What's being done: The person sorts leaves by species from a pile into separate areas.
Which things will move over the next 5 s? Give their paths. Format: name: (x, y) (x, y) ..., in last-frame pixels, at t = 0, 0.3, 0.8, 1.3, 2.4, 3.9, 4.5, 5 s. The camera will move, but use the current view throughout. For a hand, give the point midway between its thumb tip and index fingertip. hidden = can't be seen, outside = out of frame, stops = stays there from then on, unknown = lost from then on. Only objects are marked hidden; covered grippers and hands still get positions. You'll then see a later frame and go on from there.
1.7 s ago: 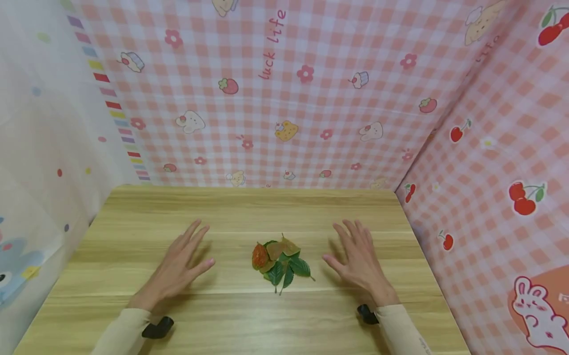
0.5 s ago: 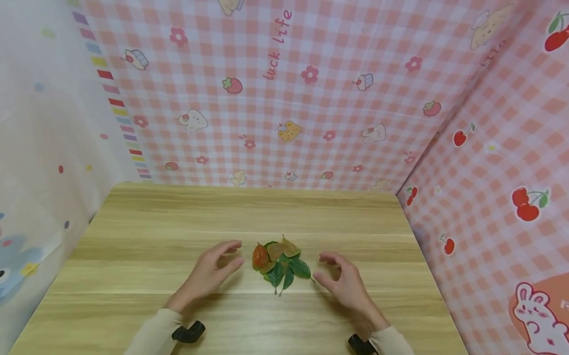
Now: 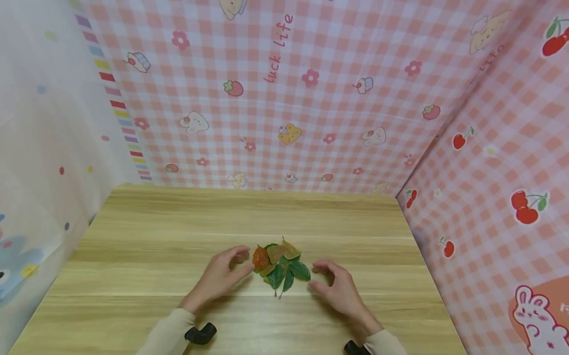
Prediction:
orange-red leaf: (260, 258) (260, 258) (260, 258) (260, 258) (246, 256) (204, 246) (193, 240) (185, 232)
left hand: (252, 253) (255, 254) (256, 256) (256, 256) (243, 255) (199, 242) (192, 235) (183, 227)

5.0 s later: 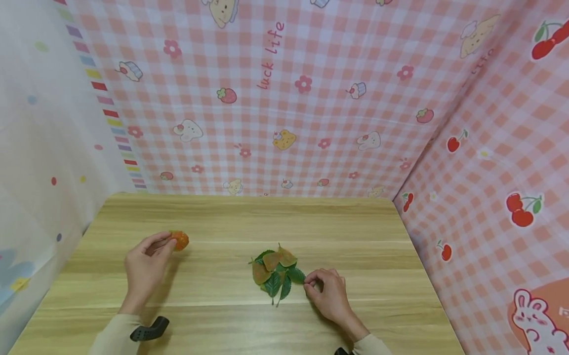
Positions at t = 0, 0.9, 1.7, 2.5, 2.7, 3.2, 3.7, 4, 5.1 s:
orange-red leaf: (180, 240) (162, 232) (150, 226) stops
green leaf: (297, 276) (297, 276) (297, 276) (297, 276) (297, 277) (297, 276) (297, 276) (297, 275) (312, 268)
left hand: (178, 235) (165, 231) (150, 225) stops

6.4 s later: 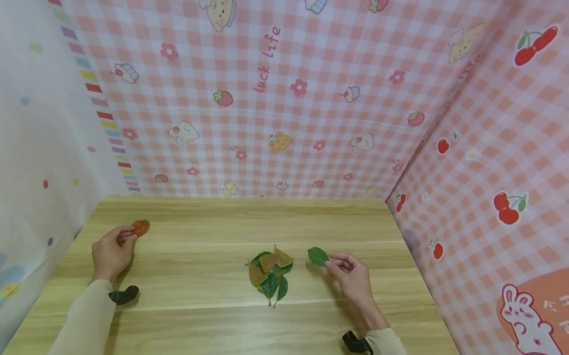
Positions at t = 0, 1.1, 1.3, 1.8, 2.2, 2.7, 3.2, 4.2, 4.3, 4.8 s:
green leaf: (317, 256) (321, 241) (320, 239) (318, 236) (314, 235) stops
right hand: (325, 258) (323, 247) (321, 245) (319, 242) (315, 240) stops

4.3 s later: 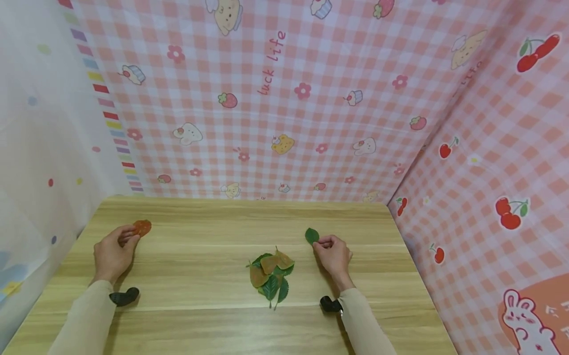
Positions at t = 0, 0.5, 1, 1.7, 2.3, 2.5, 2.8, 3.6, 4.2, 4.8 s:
left hand: (142, 229) (143, 228) (140, 226) (141, 226) (182, 233) (200, 236) (219, 242) (259, 262) stops
right hand: (313, 240) (314, 241) (314, 242) (312, 246) (302, 259) (296, 267) (289, 275) (279, 283) (280, 288) (281, 288)

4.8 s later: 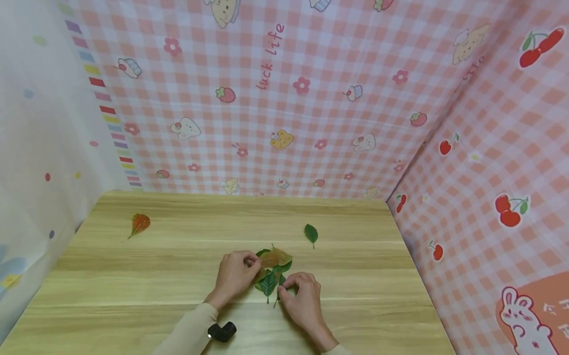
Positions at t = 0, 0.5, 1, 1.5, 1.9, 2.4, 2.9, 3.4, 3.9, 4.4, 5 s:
orange leaf with tan underside: (268, 259) (260, 256) (239, 261) (225, 266) (220, 259) (224, 255) (223, 257) (223, 255) (221, 253) (213, 250) (202, 247)
left hand: (260, 258) (251, 256) (235, 255) (223, 247) (221, 251) (221, 250) (221, 252) (222, 253) (219, 250) (213, 246) (201, 243)

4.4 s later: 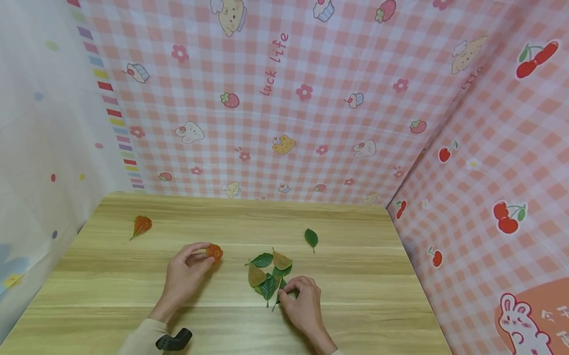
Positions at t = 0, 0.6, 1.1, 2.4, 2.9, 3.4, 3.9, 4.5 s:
orange leaf with tan underside: (214, 252) (203, 249) (191, 247) (168, 231) stops
narrow green leaf: (282, 286) (282, 286) (282, 286) (282, 286) (282, 286) (282, 286) (293, 272) (295, 271)
left hand: (214, 249) (202, 245) (191, 242) (166, 228) stops
right hand: (279, 288) (279, 288) (279, 288) (279, 288) (278, 288) (280, 288) (294, 275) (292, 274)

